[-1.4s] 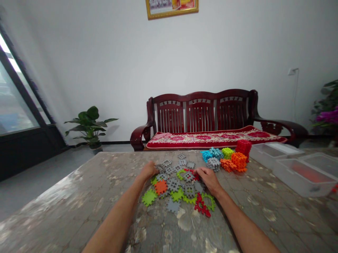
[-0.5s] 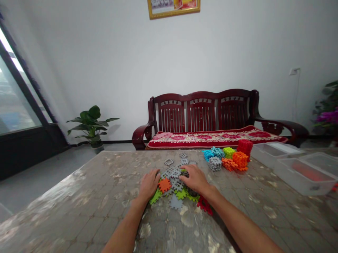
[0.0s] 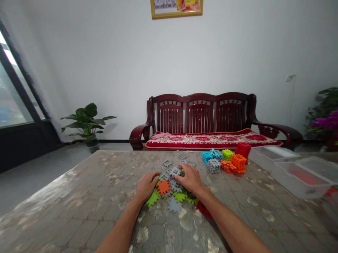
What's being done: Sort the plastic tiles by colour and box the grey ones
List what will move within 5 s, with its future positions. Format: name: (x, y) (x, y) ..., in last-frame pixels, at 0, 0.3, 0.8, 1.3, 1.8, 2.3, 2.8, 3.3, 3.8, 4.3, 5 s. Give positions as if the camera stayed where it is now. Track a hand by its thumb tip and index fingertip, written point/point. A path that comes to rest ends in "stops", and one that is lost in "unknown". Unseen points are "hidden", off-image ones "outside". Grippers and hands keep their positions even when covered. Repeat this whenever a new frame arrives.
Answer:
grey lattice square tile: (175, 171) (211, 157) (214, 161) (214, 162) (214, 162) (214, 162) (214, 162) (214, 162) hidden hidden hidden
grey lattice square tile: hidden hidden hidden hidden (184, 160) (192, 169) (192, 173) (193, 172) (200, 160) (214, 161) (214, 161)
right hand: (179, 175)/(178, 165) (209, 161)/(212, 154) (214, 162)/(217, 156) (187, 161)/(186, 158) (187, 165)/(186, 159) (199, 169)/(192, 164) (193, 176)/(195, 167) (194, 175)/(195, 165) (202, 165)/(205, 156) (216, 162)/(220, 156) (209, 182)/(206, 176)

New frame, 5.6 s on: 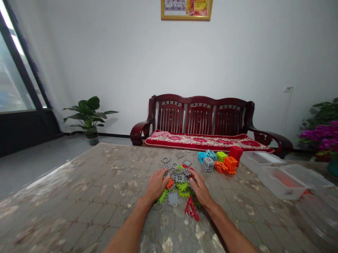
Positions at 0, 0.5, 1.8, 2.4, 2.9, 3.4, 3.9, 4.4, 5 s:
grey lattice square tile: hidden (188, 173) (195, 175) (209, 178) (207, 178) hidden hidden hidden hidden
orange square tile: (170, 183) (168, 182) (163, 176) stops
left hand: (167, 175)/(169, 171) (171, 186)/(170, 172) (161, 171)/(160, 165) (160, 171)/(160, 165) (159, 171)/(160, 165) (162, 172)/(162, 166) (168, 179)/(168, 168) (163, 171)/(162, 164) (162, 172)/(163, 167)
right hand: (192, 178)/(189, 171) (191, 180)/(189, 170) (198, 178)/(199, 169) (214, 183)/(213, 171) (210, 182)/(207, 176) (198, 183)/(194, 177) (203, 184)/(198, 181) (197, 175)/(191, 170) (198, 175)/(192, 173)

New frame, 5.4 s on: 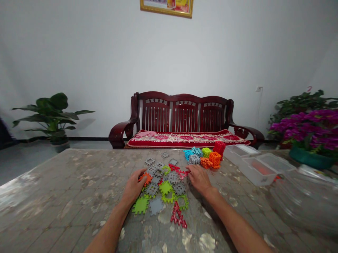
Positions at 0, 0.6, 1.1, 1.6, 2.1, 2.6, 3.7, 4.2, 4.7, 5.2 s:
red triangle tile: (182, 174) (227, 173) (225, 167) stops
red triangle tile: (174, 167) (174, 167) (174, 167) (174, 167) (173, 168) (180, 171) (226, 164) stops
right hand: (191, 174)/(185, 169) (237, 175)/(238, 168) (231, 174)/(226, 170) (224, 176)/(217, 174) (179, 169)/(175, 169) (187, 172)/(182, 169) (234, 168)/(233, 163) (230, 167)/(230, 162) (196, 185)/(193, 181) (174, 227)/(166, 212)

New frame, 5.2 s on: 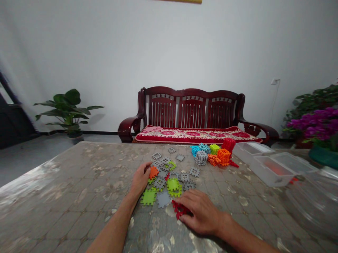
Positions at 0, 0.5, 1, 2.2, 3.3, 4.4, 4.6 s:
red triangle tile: (180, 209) (214, 174) (217, 176) (235, 161) stops
orange square tile: (153, 171) (153, 172) (152, 172) (152, 172) (155, 179) (156, 171) (160, 170)
left hand: (149, 169)/(152, 163) (150, 168)/(152, 163) (151, 168)/(151, 163) (152, 169)/(152, 165) (147, 168)/(146, 161) (155, 167)/(152, 166) (160, 169)/(155, 164)
right hand: (181, 221)/(173, 205) (214, 178)/(211, 169) (221, 179)/(219, 179) (240, 165)/(238, 165) (183, 173)/(181, 175) (165, 177)/(162, 164) (165, 177)/(162, 164)

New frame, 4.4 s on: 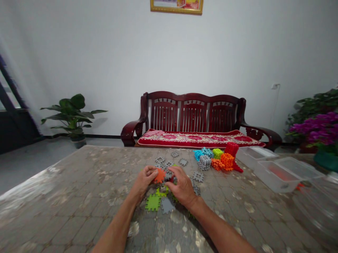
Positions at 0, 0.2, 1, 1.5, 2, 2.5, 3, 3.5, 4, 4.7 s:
orange square tile: (160, 176) (164, 175) (196, 160) (216, 161) stops
left hand: (160, 171)/(155, 170) (164, 174)/(159, 169) (156, 167)/(155, 164) (156, 166)/(153, 165) (156, 167)/(154, 166) (156, 168)/(153, 166) (146, 169)/(146, 167) (159, 178)/(156, 168) (157, 179)/(156, 172) (157, 179)/(156, 172)
right hand: (169, 182)/(166, 169) (169, 182)/(166, 169) (198, 165)/(201, 160) (218, 164)/(219, 162) (216, 162)/(218, 162) (217, 162)/(218, 164) (192, 172)/(190, 173) (169, 182)/(169, 178) (170, 189)/(170, 180) (171, 188)/(170, 180)

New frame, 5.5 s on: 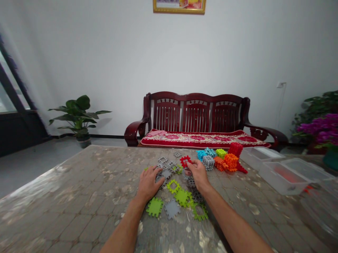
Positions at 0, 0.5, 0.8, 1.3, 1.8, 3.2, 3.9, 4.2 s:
red square window tile: (185, 162) (175, 165) (189, 163) (218, 182) (221, 180) (236, 145) stops
left hand: (162, 178)/(163, 170) (171, 176)/(168, 180) (174, 180)/(169, 186) (162, 173)/(163, 168) (157, 173)/(159, 170) (155, 173)/(157, 171) (159, 176)/(160, 170) (172, 190)/(168, 173)
right hand: (186, 162)/(190, 162) (176, 167)/(180, 169) (190, 164)/(193, 167) (223, 181)/(223, 178) (223, 186)/(220, 178) (237, 144)/(242, 139) (198, 217)/(192, 183) (195, 193)/(192, 179)

